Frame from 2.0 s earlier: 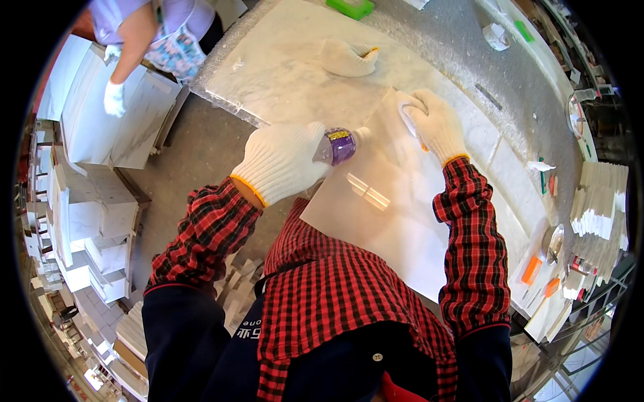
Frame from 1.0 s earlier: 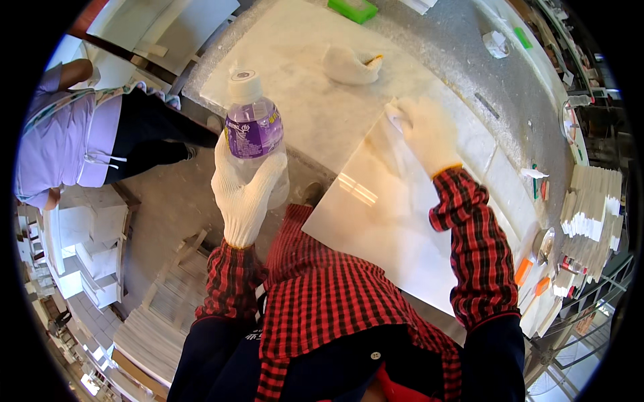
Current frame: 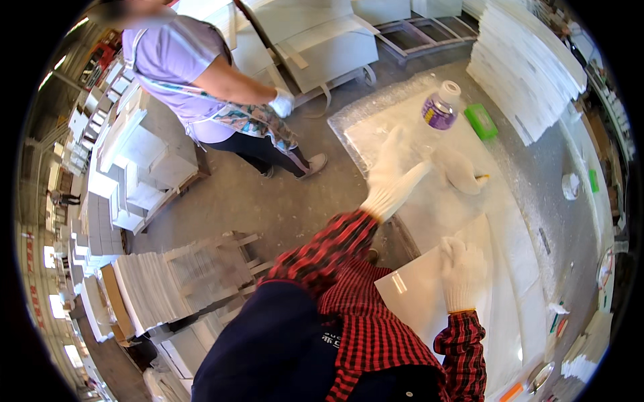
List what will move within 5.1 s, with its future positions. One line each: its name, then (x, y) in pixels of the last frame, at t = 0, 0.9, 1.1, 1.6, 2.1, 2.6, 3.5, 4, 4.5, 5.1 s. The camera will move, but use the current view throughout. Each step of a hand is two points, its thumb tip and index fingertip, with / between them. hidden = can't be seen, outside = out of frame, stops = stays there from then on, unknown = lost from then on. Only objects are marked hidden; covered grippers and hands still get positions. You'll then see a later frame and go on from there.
white glove used as a wiping rag: (450, 261) (499, 303) (473, 300) (476, 229) (460, 251) (528, 263) (543, 271) stops
large polished white marble tile: (458, 307) (460, 303) (462, 304) (458, 299) (459, 303) (461, 303) (471, 326) (459, 319) (459, 324) (465, 326)
left hand: (422, 170)/(399, 131) (404, 266)/(394, 271) (405, 267)/(395, 272) (405, 269)/(395, 274) (403, 266)/(389, 273) (400, 266)/(392, 266) (394, 262)/(389, 263) (383, 253)/(375, 264) (374, 240)/(376, 244) (385, 243)/(384, 246)
right hand: (449, 251)/(458, 242) (505, 292)/(504, 288) (476, 294)/(482, 286) (470, 224)/(476, 221) (457, 246)/(456, 244) (532, 256)/(533, 252) (437, 258)/(468, 241) (469, 397)/(478, 401) (477, 367)/(498, 367) (484, 381)/(495, 390)

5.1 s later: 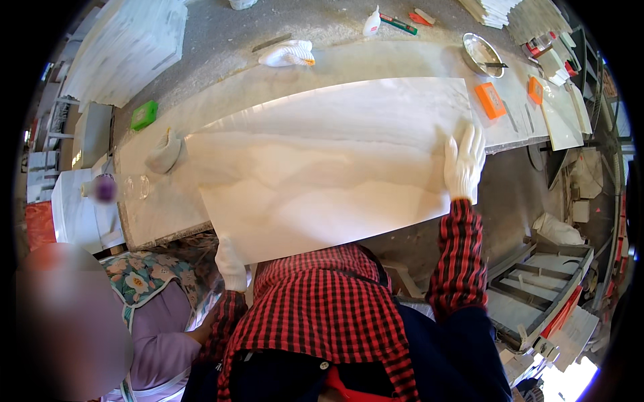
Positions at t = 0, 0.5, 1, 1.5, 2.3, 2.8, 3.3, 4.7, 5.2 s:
large polished white marble tile: (337, 164) (342, 157) (322, 159) (328, 143) (327, 154) (304, 171) (293, 168) (306, 166) (306, 166)
left hand: (221, 235)/(235, 229) (208, 237)/(218, 229) (206, 232)/(218, 225) (324, 244)/(322, 221) (213, 216)/(186, 205) (224, 213)/(195, 200) (219, 211)/(192, 199) (237, 219)/(211, 208) (236, 219)/(210, 206)
right hand: (449, 140)/(472, 125) (443, 226)/(434, 227) (478, 155)/(471, 159) (478, 153)/(469, 163) (482, 153)/(476, 159) (343, 179)/(362, 126) (298, 173)/(287, 122) (262, 201)/(239, 169) (245, 211)/(223, 180)

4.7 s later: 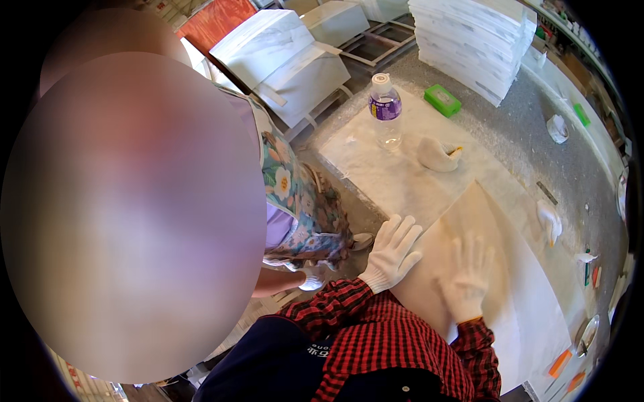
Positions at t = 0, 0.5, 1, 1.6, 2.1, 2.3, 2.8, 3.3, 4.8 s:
right hand: (442, 270)/(462, 238) (429, 261)/(449, 231) (494, 239)/(513, 219) (523, 297)/(540, 285) (447, 334)/(457, 324) (443, 336)/(455, 327) (447, 335)/(459, 325) (440, 290)/(458, 272) (521, 272)/(524, 264)

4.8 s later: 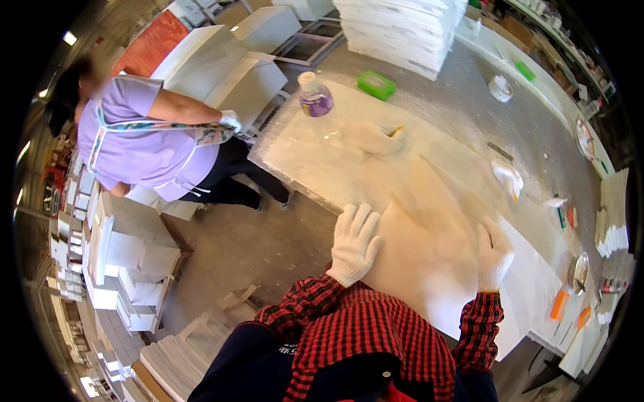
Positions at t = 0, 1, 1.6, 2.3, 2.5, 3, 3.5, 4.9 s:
flat metal scraper blade: hidden hidden hidden (500, 249) (429, 251) (421, 273) (455, 246) (466, 247)
left hand: (378, 239)/(374, 214) (361, 236)/(360, 213) (355, 234)/(356, 211) (418, 240)/(414, 222) (434, 246)/(439, 249) (419, 264)/(419, 261) (414, 259)/(407, 266) (378, 249)/(379, 223)
right hand: (487, 232)/(489, 224) (565, 313)/(571, 316) (570, 276)/(578, 270) (499, 279)/(500, 267) (438, 270)/(441, 252) (426, 279)/(420, 274) (455, 266)/(442, 266) (464, 264)/(472, 253)

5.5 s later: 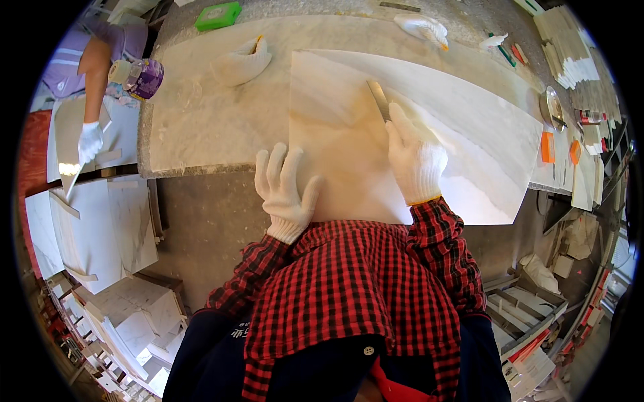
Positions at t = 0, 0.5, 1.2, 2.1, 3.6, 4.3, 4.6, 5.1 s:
flat metal scraper blade: (380, 103) (377, 121) (344, 111) (400, 173) (380, 126) (351, 101) (341, 95) (375, 108)
right hand: (390, 128)/(393, 109) (393, 143)/(394, 123) (360, 125)/(351, 107) (404, 194)/(410, 178) (379, 150)/(387, 128) (356, 131)/(357, 111) (344, 125)/(346, 102) (381, 139)/(380, 115)

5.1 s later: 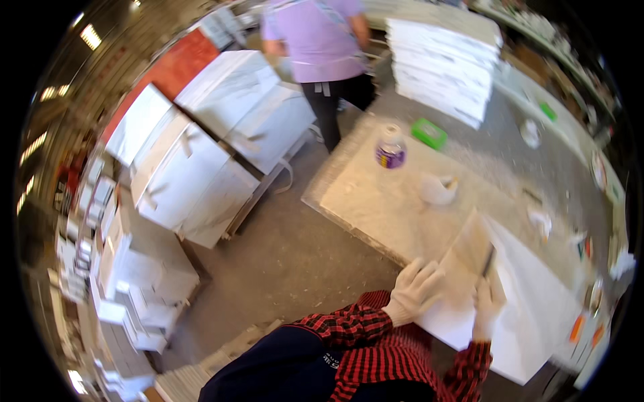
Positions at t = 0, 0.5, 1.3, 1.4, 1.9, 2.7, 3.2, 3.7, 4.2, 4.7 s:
large polished white marble tile: (498, 301) (498, 301) (498, 301) (498, 301) (485, 295) (483, 288) (488, 291) (499, 301) (510, 268) (476, 189)
left hand: (436, 295)/(439, 269) (428, 288)/(432, 267) (407, 277)/(411, 257) (411, 275)/(412, 256) (370, 268)/(366, 266) (426, 196)/(425, 195) (428, 190)/(424, 178) (365, 218)/(361, 201) (266, 205)/(300, 176) (299, 59)/(342, 70)
right hand: (482, 285)/(488, 268) (572, 340)/(581, 327) (593, 307)/(590, 316) (597, 300)/(589, 307) (553, 360)/(544, 362) (540, 359)/(531, 358) (533, 365)/(516, 362) (543, 361)/(523, 357) (566, 355)/(561, 340) (552, 345)/(551, 333)

